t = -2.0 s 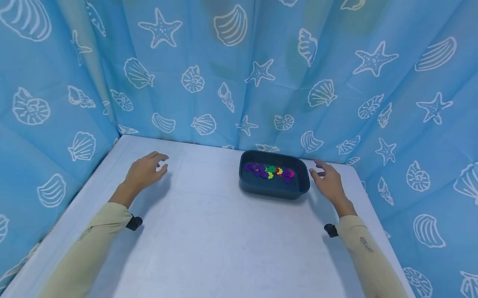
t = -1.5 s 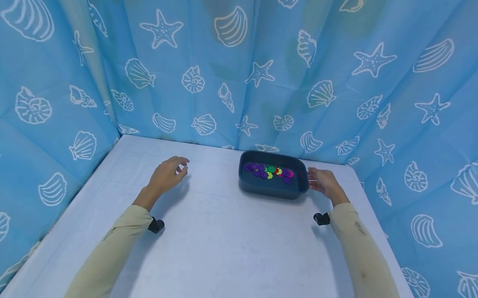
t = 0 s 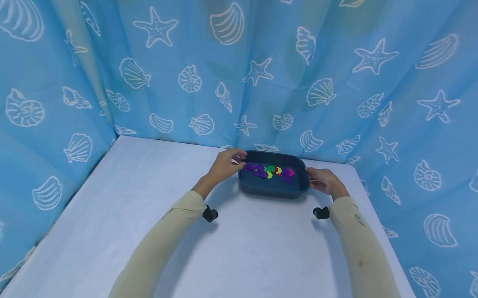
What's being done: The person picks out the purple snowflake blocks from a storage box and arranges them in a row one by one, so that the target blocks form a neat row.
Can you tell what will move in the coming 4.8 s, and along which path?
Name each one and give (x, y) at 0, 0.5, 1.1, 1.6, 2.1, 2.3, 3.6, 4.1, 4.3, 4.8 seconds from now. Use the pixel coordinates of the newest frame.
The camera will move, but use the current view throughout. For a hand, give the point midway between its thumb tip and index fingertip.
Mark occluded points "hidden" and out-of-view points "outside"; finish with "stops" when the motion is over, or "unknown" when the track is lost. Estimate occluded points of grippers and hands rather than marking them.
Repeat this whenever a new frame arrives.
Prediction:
purple snowflake block: (264, 175) hidden hidden hidden (269, 173) (269, 170) (216, 167) stops
left hand: (249, 159) (268, 167) (271, 171) (272, 173) (275, 172) (275, 168) (225, 165) (224, 166) (224, 166) (244, 149)

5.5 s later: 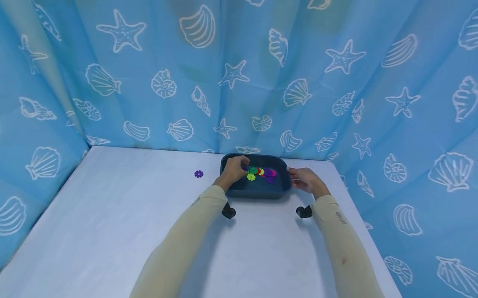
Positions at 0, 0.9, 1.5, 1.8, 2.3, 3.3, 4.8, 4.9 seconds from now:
purple snowflake block: hidden hidden (250, 171) (249, 165) (224, 150) (187, 171) stops
left hand: (252, 165) (254, 171) (256, 170) (255, 163) (233, 149) (197, 169) (246, 157) (248, 161)

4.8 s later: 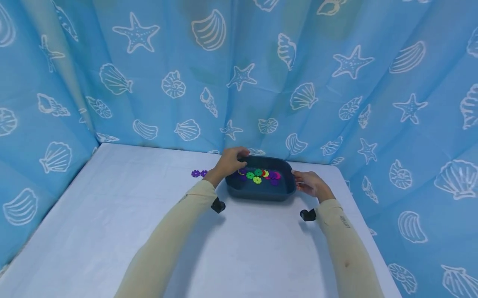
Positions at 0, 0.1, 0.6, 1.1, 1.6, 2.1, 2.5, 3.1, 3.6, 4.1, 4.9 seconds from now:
purple snowflake block: hidden hidden hidden (251, 176) (253, 172) (246, 155) (226, 150) (191, 162) (186, 171) stops
left hand: (251, 158) (253, 163) (251, 167) (256, 173) (258, 172) (253, 156) (234, 151) (200, 162) (194, 170) (195, 170) (203, 162)

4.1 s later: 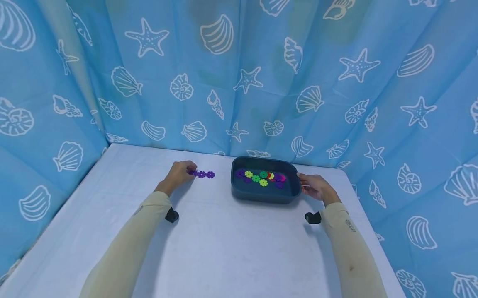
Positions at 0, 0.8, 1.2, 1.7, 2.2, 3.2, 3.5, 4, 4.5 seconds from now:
left hand: (201, 171) (208, 163) (241, 155) (259, 166) (255, 160) (257, 174) stops

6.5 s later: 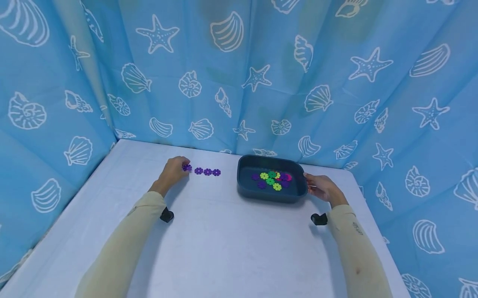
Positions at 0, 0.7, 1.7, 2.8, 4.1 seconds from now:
left hand: (195, 167) (197, 169) (261, 157) (263, 175) (264, 177)

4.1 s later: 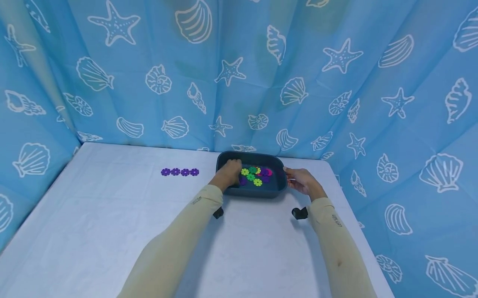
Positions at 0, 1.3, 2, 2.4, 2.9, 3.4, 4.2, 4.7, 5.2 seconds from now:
purple snowflake block: hidden (242, 166) (201, 155) (168, 163) (153, 169) (154, 170) stops
left hand: (244, 174) (248, 164) (209, 153) (177, 160) (163, 166) (164, 167) (184, 155) (237, 156) (256, 175)

